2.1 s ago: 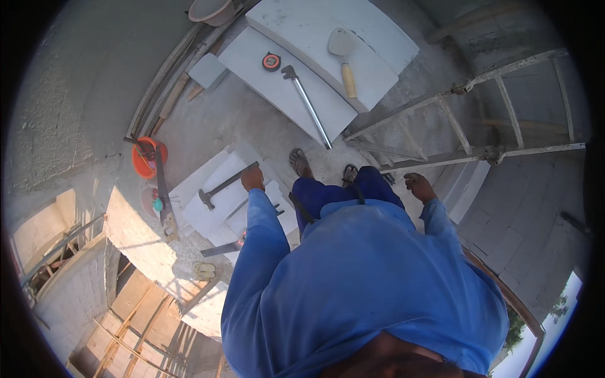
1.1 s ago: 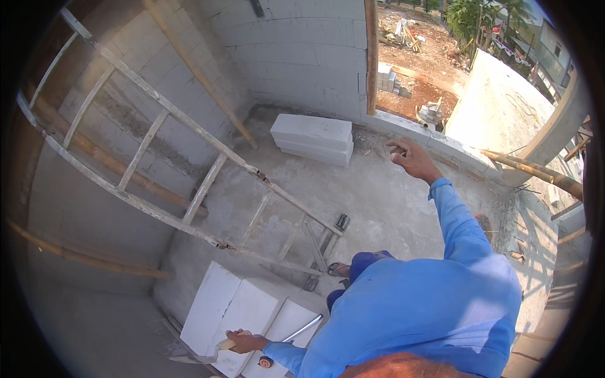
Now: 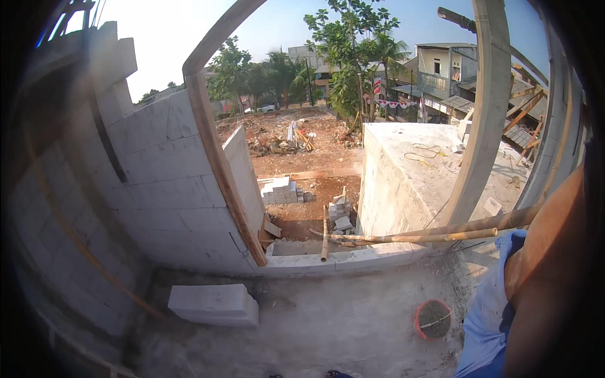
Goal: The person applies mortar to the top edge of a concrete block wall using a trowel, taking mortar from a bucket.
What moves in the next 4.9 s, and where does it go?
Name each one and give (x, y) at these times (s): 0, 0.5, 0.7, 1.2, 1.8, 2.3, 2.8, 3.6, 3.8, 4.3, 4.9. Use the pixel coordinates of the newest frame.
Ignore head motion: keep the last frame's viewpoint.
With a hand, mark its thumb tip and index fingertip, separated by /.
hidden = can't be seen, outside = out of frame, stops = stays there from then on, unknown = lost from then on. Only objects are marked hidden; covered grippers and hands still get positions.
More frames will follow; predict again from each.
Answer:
metal trowel with wooden handle: outside (268, 315) (279, 317) outside outside outside outside (161, 351) (139, 333) (154, 271) (194, 262)
orange bucket of mortar: (432, 319) (432, 319) (432, 319) (432, 307) (421, 302) (314, 294) (200, 266) (206, 279) stops
left hand: outside (278, 343)/(275, 342) (279, 343)/(273, 342) outside outside outside outside (184, 355)/(186, 363) (156, 341)/(157, 349) (151, 285)/(148, 283) (182, 262)/(180, 264)
right hand: (412, 296)/(388, 247) (472, 240)/(463, 212) (490, 257)/(488, 252) (447, 314)/(442, 318) (435, 306)/(432, 307) (342, 276)/(340, 280) (217, 255)/(219, 256) (215, 261)/(218, 258) (243, 263)/(240, 259) (238, 276)/(242, 281) (230, 343)/(233, 348)

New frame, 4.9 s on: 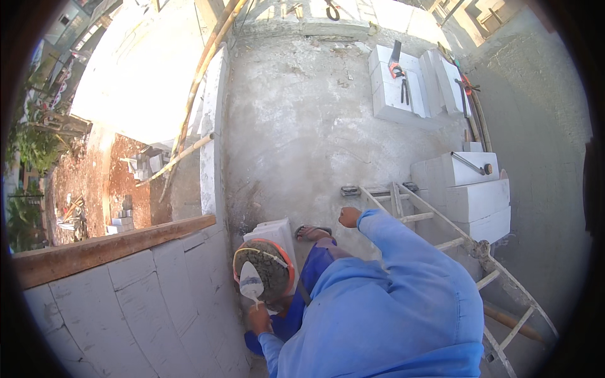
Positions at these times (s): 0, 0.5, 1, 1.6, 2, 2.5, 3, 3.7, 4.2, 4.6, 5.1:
metal trowel with wooden handle: (252, 288) (249, 287) (260, 295) (259, 286) (264, 274) (259, 288) (257, 285) (256, 304) (260, 283) (263, 285) (258, 286)
left hand: (261, 304)/(262, 307) (253, 302)/(254, 307) (261, 308)/(263, 314) (268, 297)/(266, 301) (275, 292)/(274, 295) (263, 298)/(266, 303) (268, 297)/(265, 301) (258, 313)/(261, 320) (271, 297)/(264, 298) (268, 296)/(270, 302) (264, 293)/(270, 301)
right hand: (340, 221)/(342, 218) (366, 252)/(368, 252) (372, 255)/(374, 256) (348, 253)/(350, 254) (357, 254)/(359, 255) (380, 257)/(382, 258) (365, 251)/(368, 252) (383, 250)/(386, 252) (370, 250)/(372, 251) (374, 250)/(375, 251) (384, 255)/(385, 257)

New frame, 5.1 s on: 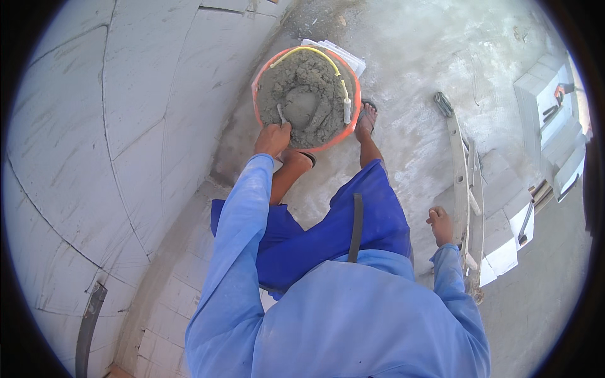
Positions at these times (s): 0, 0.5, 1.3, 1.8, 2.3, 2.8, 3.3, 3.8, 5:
metal trowel with wooden handle: (281, 113) (286, 111) (275, 125) (281, 113) (287, 131) (292, 126) (281, 114) (277, 146) (301, 144)
left hand: (282, 129)/(279, 142) (283, 141)/(273, 134) (274, 137)/(270, 148) (282, 141)/(272, 136) (274, 155)/(272, 162) (295, 130)/(294, 142) (278, 158)/(269, 147) (270, 164)/(265, 174) (308, 178)/(301, 167)
right hand: (433, 211)/(430, 211) (433, 194)/(431, 195) (435, 203)/(433, 204) (438, 193)/(435, 193) (438, 204)/(436, 203) (438, 208)/(435, 208) (435, 197)/(433, 198) (438, 199)/(435, 200) (466, 198)/(465, 193)

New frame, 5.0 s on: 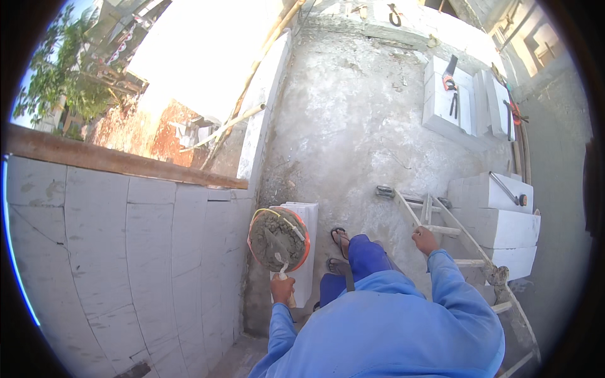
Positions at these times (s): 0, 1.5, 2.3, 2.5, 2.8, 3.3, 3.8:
metal trowel with wooden handle: (281, 262) (433, 99) (499, 197) (503, 217) (504, 227) (506, 225) (509, 211)
left hand: (293, 279)/(287, 276) (423, 90)/(418, 90) (501, 182)/(499, 179) (504, 199)/(503, 195) (505, 187)/(504, 181) (508, 209)/(507, 205) (511, 196)/(510, 190)
right hand: (413, 233)/(414, 231) (440, 208)/(437, 211) (495, 248)/(495, 257) (495, 248)/(496, 255) (495, 253)/(497, 260) stops

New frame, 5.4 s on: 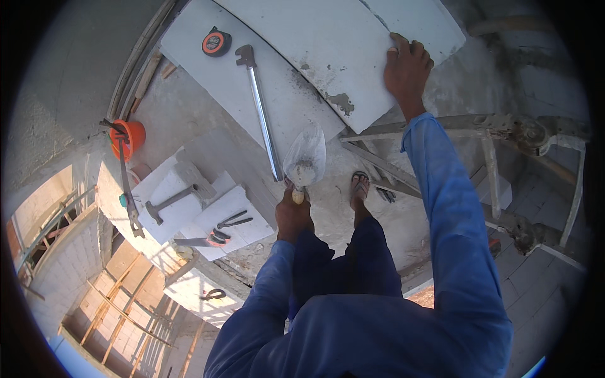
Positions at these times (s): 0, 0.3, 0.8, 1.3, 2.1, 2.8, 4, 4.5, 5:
metal trowel with wooden handle: (304, 165) (369, 130) (375, 103) (365, 174) (383, 235) (459, 256) (486, 241) (491, 251) (491, 245)
left hand: (306, 195)/(297, 185) (367, 160)/(356, 152) (386, 121)/(377, 113) (380, 192)/(370, 187) (355, 276)/(346, 265) (443, 273)/(441, 262) (489, 241)/(490, 233) (499, 244)/(500, 243) (499, 243)/(501, 234)
right hand: (393, 46)/(395, 32) (392, 46)/(392, 32) (397, 42)/(393, 29) (395, 37)/(391, 23) (403, 291)/(403, 290) (400, 289)/(398, 287) (432, 248)/(426, 238) (425, 260)/(420, 252) (428, 248)/(423, 240)

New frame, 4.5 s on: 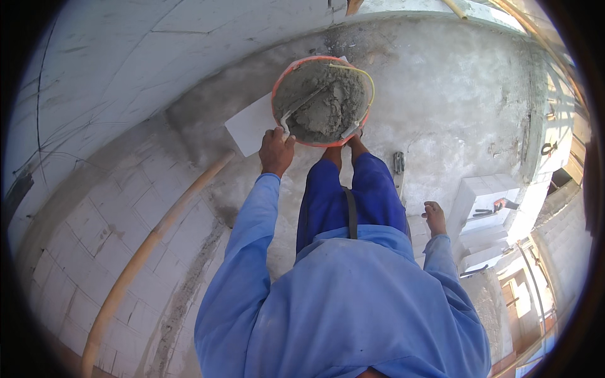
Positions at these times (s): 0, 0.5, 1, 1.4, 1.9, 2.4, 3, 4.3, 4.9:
metal trowel with wooden handle: (295, 108) (293, 112) (296, 128) (282, 110) (293, 107) (304, 113) (305, 111) (155, 132) (40, 246)
left hand: (291, 139)/(281, 133) (281, 128)/(273, 133) (284, 140)/(277, 151) (275, 125)/(266, 132) (286, 132)/(279, 124) (287, 129)/(279, 133) (297, 123)/(289, 135) (130, 171)/(134, 181) (49, 289)/(53, 275)
right hand: (428, 207)/(425, 204) (420, 220)/(418, 216) (370, 238)/(370, 233) (368, 236)/(367, 232) (378, 231)/(376, 227) (376, 232)/(374, 228) (375, 235)/(373, 232) (360, 167)/(363, 149) (370, 186)/(366, 164)

